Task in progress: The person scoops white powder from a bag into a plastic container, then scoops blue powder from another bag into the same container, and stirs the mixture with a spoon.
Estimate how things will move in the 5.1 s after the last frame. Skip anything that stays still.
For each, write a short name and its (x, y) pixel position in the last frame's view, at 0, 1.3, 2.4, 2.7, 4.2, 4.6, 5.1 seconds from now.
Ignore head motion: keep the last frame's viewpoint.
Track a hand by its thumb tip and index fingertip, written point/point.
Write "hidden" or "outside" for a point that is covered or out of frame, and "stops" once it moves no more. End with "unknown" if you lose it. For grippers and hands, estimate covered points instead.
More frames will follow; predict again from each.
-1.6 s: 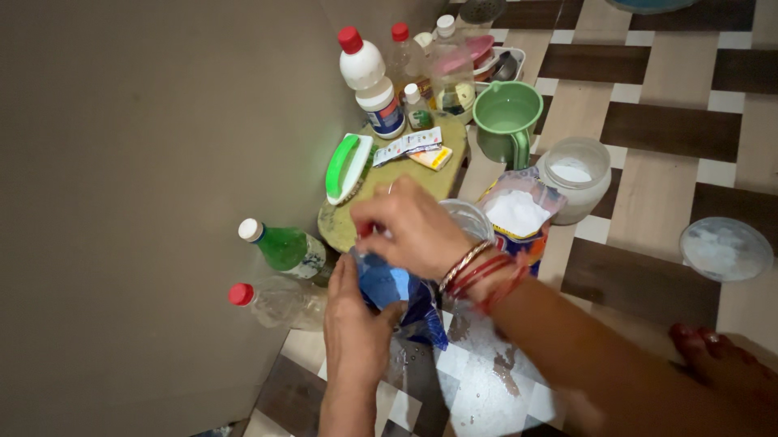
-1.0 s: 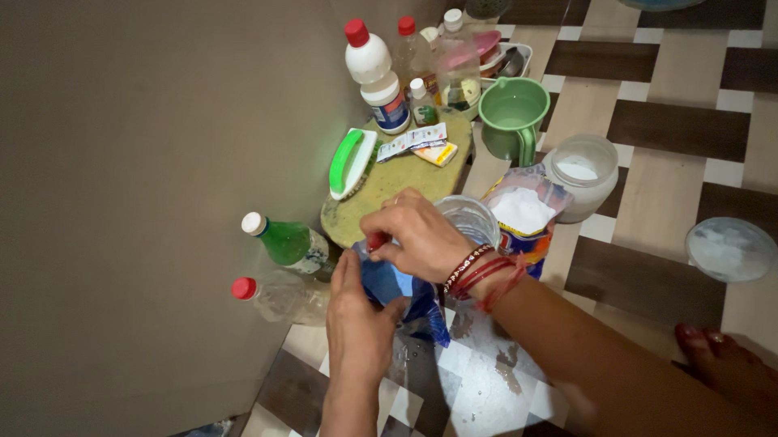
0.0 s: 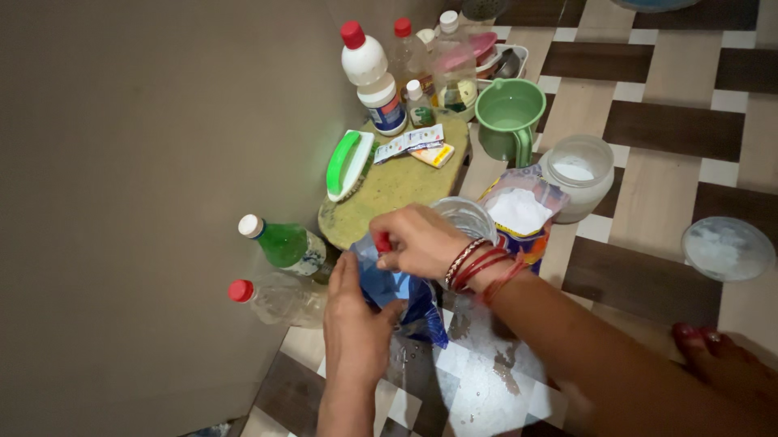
metal spoon with red-tipped handle: (385, 252) (444, 168) (462, 236) stops
left hand: (401, 304)/(345, 248) (408, 307)/(348, 248) (394, 263)/(363, 218) (393, 268)/(361, 225) (383, 283)/(343, 242) (401, 297)/(352, 252) (412, 296)/(363, 247)
right hand: (381, 269)/(390, 250) (470, 108)/(480, 114) (492, 116)/(493, 114) (520, 114)/(518, 114) outside (635, 84)/(627, 71) (594, 104)/(583, 86)

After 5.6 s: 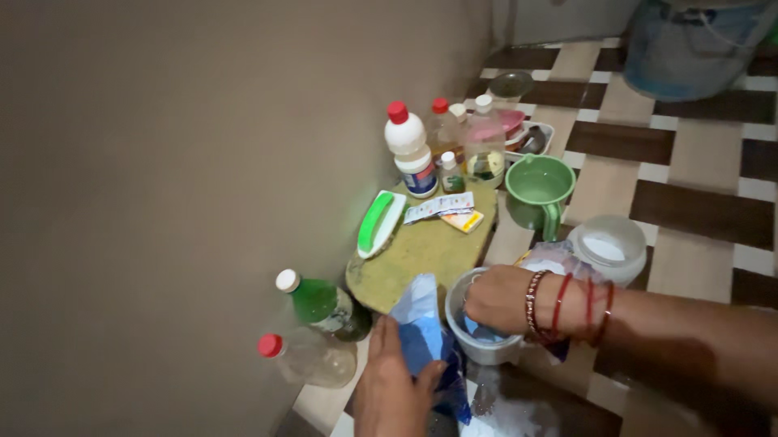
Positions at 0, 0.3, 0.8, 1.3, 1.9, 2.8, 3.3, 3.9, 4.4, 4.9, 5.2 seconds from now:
metal spoon with red-tipped handle: (487, 293) (485, 282) (481, 263) (477, 265) (463, 278) (448, 292) (494, 236) (490, 256) hidden hidden hidden
left hand: (439, 367)/(387, 312) (439, 364)/(384, 312) (439, 365)/(382, 312) (447, 382)/(378, 314) (447, 376)/(373, 307) stops
right hand: (489, 315)/(492, 312) (497, 319)/(499, 312) (513, 288)/(507, 287) (487, 255)/(482, 235) (433, 332)/(401, 320) (465, 253)/(465, 253) (529, 187)/(526, 183) (501, 242)/(511, 241) (421, 340)/(418, 332) (419, 345)/(420, 334) (415, 340)/(412, 329)

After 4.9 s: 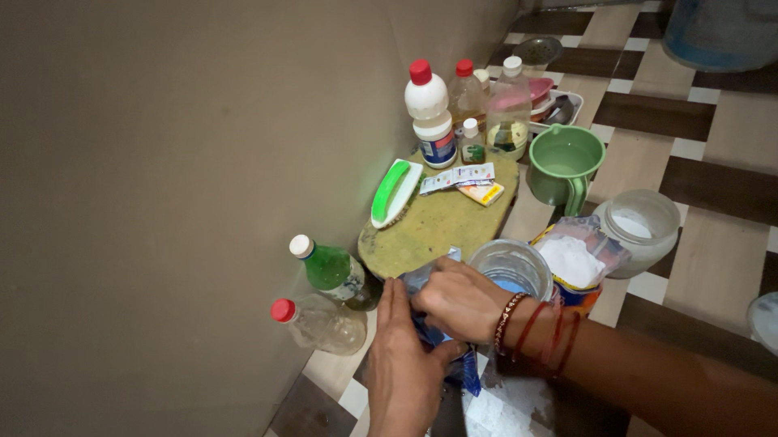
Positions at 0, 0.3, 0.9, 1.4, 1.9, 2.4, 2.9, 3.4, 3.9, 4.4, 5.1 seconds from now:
metal spoon with red-tipped handle: hidden hidden (445, 281) (483, 244) (522, 218) (510, 226) hidden hidden hidden (432, 299) (449, 271)
right hand: (434, 321)/(435, 310) (430, 315)/(427, 304) (442, 253)/(441, 256) (502, 198)/(496, 206) (552, 166)/(542, 166) (511, 207)/(513, 199) (429, 302)/(425, 289) (432, 306)/(431, 299) (435, 315)/(438, 309) (429, 305)/(436, 292) (454, 237)/(462, 246)

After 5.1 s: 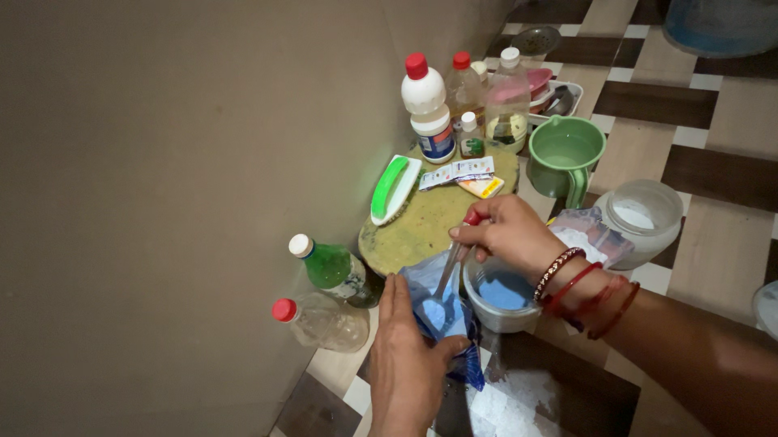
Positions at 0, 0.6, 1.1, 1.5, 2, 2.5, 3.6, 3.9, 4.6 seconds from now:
metal spoon with red-tipped handle: (450, 267) (488, 227) (524, 228) (489, 227) (458, 270) (436, 302) (461, 263) (481, 238) (508, 209)
right hand: (454, 233)/(462, 242) (514, 180)/(514, 185) (523, 197)/(534, 203) (497, 206)/(503, 212) (440, 316)/(435, 303) (431, 312)/(438, 303) (470, 221)/(480, 232) (500, 193)/(499, 201) (528, 173)/(529, 175)

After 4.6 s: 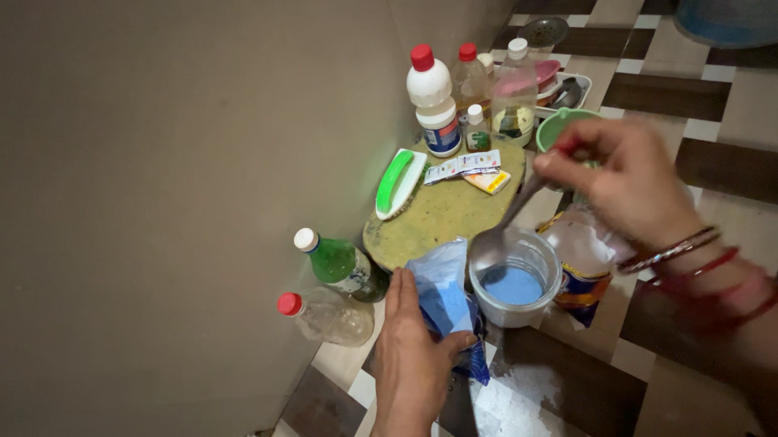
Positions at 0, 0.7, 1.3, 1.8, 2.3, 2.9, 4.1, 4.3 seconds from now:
metal spoon with red-tipped handle: (519, 203) (442, 298) (455, 273) (475, 247) (536, 199) (438, 277) (454, 266) (462, 258)
right hand: (540, 165)/(541, 167) (441, 293)/(445, 288) (457, 241)/(460, 250) (492, 202)/(490, 211) (568, 143)/(563, 148) (443, 268)/(446, 262) (458, 234)/(460, 244) (473, 219)/(475, 228)

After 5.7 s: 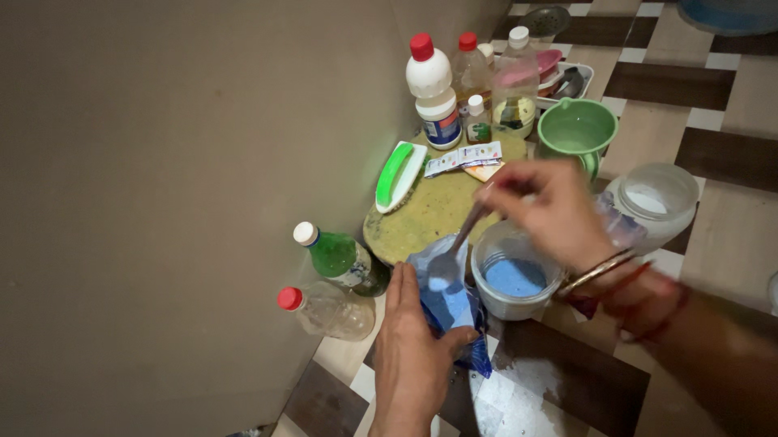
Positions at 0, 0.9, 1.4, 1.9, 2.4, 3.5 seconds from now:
metal spoon with red-tipped handle: (467, 227) (439, 275) (460, 260) (489, 224) (545, 180) (446, 288)
right hand: (485, 197)/(481, 196) (444, 274)/(438, 266) (466, 219)/(463, 222) (517, 170)/(509, 171) (575, 129)/(573, 123) (452, 268)/(442, 261)

